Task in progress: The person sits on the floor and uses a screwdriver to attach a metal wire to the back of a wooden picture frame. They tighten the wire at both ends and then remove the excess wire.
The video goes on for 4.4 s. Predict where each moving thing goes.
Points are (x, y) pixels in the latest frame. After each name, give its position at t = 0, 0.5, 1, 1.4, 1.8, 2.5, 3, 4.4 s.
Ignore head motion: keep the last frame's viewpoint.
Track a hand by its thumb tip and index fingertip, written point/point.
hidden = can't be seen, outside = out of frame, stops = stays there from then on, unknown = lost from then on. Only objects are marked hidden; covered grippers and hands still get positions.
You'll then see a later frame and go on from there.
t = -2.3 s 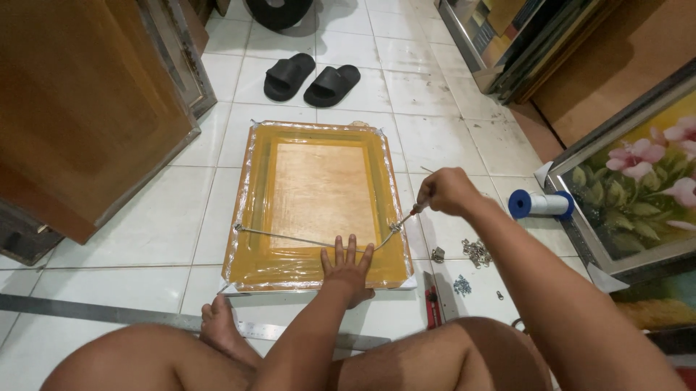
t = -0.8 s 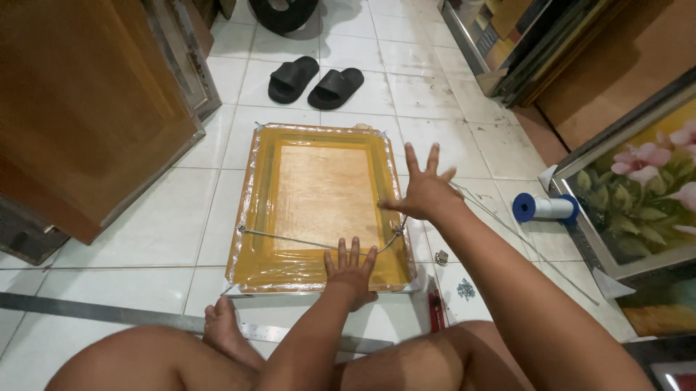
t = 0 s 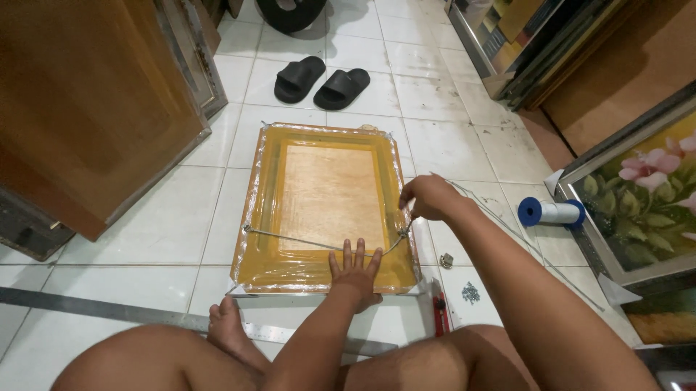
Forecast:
red-handled screwdriver: (412, 218) (438, 196) (352, 222) (252, 199) (227, 203) (227, 205) (231, 206) (220, 207)
left hand: (379, 298)/(379, 252) (390, 292)/(371, 241) (240, 259)/(235, 237) (241, 253)/(239, 226) (238, 257)/(247, 235) (219, 268)/(235, 235) (221, 270)/(237, 235) (226, 263)/(238, 234)
right hand: (410, 214)/(402, 207) (446, 191)/(447, 172) (365, 234)/(365, 227) (257, 196)/(261, 184) (224, 199)/(229, 193) (226, 203)/(232, 196) (226, 197)/(235, 192) (220, 212)/(212, 192)

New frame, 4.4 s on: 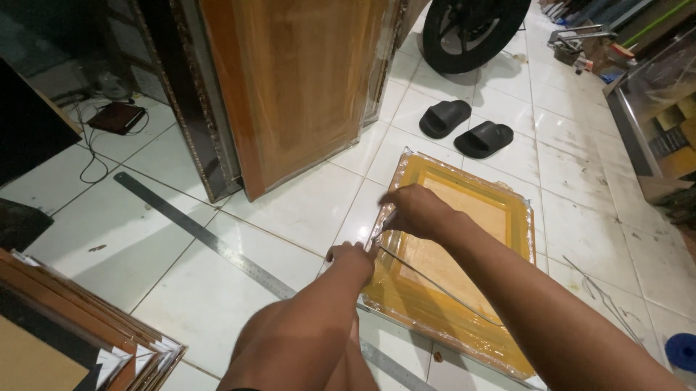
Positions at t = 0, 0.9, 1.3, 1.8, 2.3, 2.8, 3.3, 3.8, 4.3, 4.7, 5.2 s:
left hand: (363, 276)/(375, 251) (364, 270)/(379, 250) (362, 271)/(379, 248) (362, 271)/(378, 248) (363, 271)/(378, 249) (362, 275)/(377, 249) (390, 251)/(380, 239) (356, 280)/(375, 249) (361, 271)/(378, 250) (370, 272)/(374, 247) (364, 265)/(374, 249)
right hand: (385, 229)/(380, 207) (382, 229)/(384, 215) (393, 211)/(404, 211) (394, 220)/(390, 210) (382, 194)/(413, 198) (394, 220)/(388, 212) (375, 217)/(393, 168) (383, 220)/(383, 209) (380, 220)/(369, 187) (369, 219)/(356, 191) (395, 215)/(405, 212)

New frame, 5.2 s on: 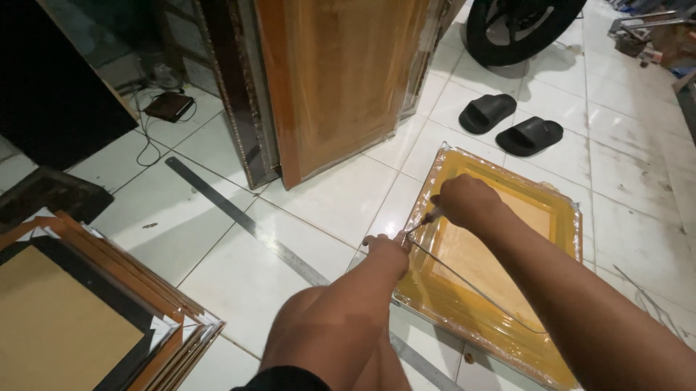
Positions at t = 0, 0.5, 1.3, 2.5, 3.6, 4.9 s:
red-handled screwdriver: (428, 217) (424, 219) (424, 217) (418, 218) (431, 220) (436, 190)
right hand: (435, 211)/(446, 209) (434, 212)/(422, 220) (435, 208)/(432, 204) (419, 222)/(414, 211) (435, 215)/(425, 202) (432, 190)/(439, 171)

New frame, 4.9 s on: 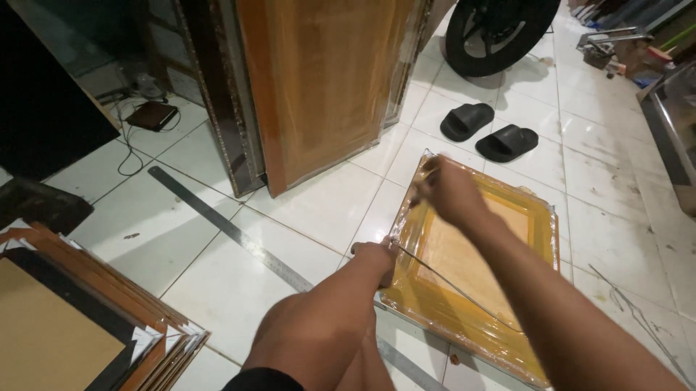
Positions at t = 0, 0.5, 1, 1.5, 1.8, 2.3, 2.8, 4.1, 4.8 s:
red-handled screwdriver: (419, 194) (417, 218) (415, 238) (414, 255) hidden hidden hidden (623, 389) outside
left hand: (387, 277)/(397, 251) (385, 274)/(396, 250) (396, 281)/(399, 263) (398, 284)/(404, 257) (393, 291)/(399, 255) (450, 351)/(478, 315) (467, 357)/(472, 315) (560, 356)/(555, 318) (560, 356)/(555, 321)
right hand: (415, 194)/(421, 176) (400, 227)/(409, 235) (392, 238)/(401, 241) (407, 243)/(423, 246) (511, 297)/(524, 304) outside outside (567, 316)/(568, 328) (582, 321)/(574, 322)

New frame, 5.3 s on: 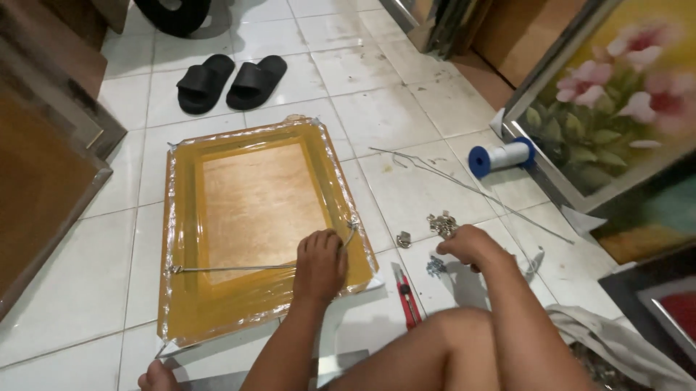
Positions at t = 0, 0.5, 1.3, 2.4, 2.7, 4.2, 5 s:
red-handled screwdriver: hidden hidden (332, 340) (325, 322) (322, 316) hidden hidden
grey hanging wire: (272, 267) (267, 266) (198, 279) (203, 275) (204, 278) (193, 277) (208, 279)
small metal ring hanger: (353, 225) (353, 225) (284, 277) (296, 269) (289, 262) (295, 260) (306, 251)
left hand: (345, 252)/(340, 246) (334, 253)/(330, 255) (239, 278)/(242, 283) (274, 279)/(272, 278) (267, 275)/(266, 273) (267, 271)/(267, 270) (267, 284)/(273, 260)
right hand: (440, 254)/(449, 255) (419, 247)/(431, 251) (272, 295)/(275, 298) (288, 275)/(288, 274) (279, 271)/(283, 271) (285, 267)/(284, 265) (294, 257)/(293, 257)

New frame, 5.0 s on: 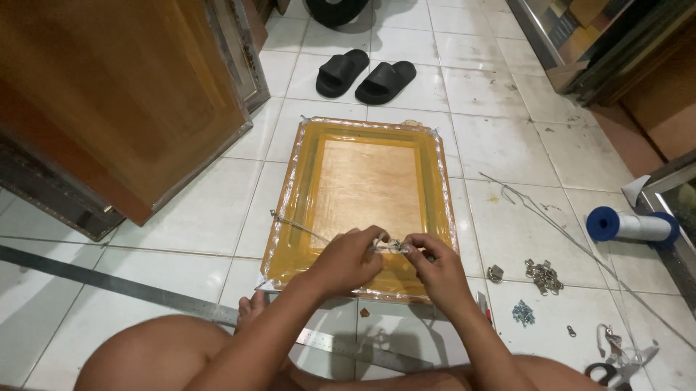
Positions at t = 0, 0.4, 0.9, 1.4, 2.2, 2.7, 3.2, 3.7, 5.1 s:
red-handled screwdriver: hidden hidden hidden hidden hidden (441, 312) hidden hidden (468, 293)
grey hanging wire: (322, 239) (341, 215) (310, 240) (321, 239) (318, 234) (336, 264) (349, 283) (360, 309) (388, 213)
small metal ring hanger: (402, 247) (437, 244) (589, 237) (561, 284) hidden hidden hidden hidden hidden
small metal ring hanger: (274, 213) (274, 213) (274, 213) (274, 213) (274, 213) (298, 224) (322, 236) (347, 247) (461, 225)
left hand: (378, 261)/(385, 243) (342, 223)/(337, 210) (372, 254)/(362, 241) (380, 258)/(372, 247) (371, 272)/(387, 237) (302, 224)/(291, 200) (308, 247)/(319, 246) (342, 250)/(344, 246) (320, 206)/(318, 204)
right hand: (405, 247)/(402, 247) (438, 244)/(438, 245) (596, 238)/(589, 244) (564, 286)/(561, 284) (530, 238)/(524, 238) (371, 278)/(370, 283) (386, 252)/(382, 254) (386, 254)/(386, 251) (470, 226)/(470, 234)

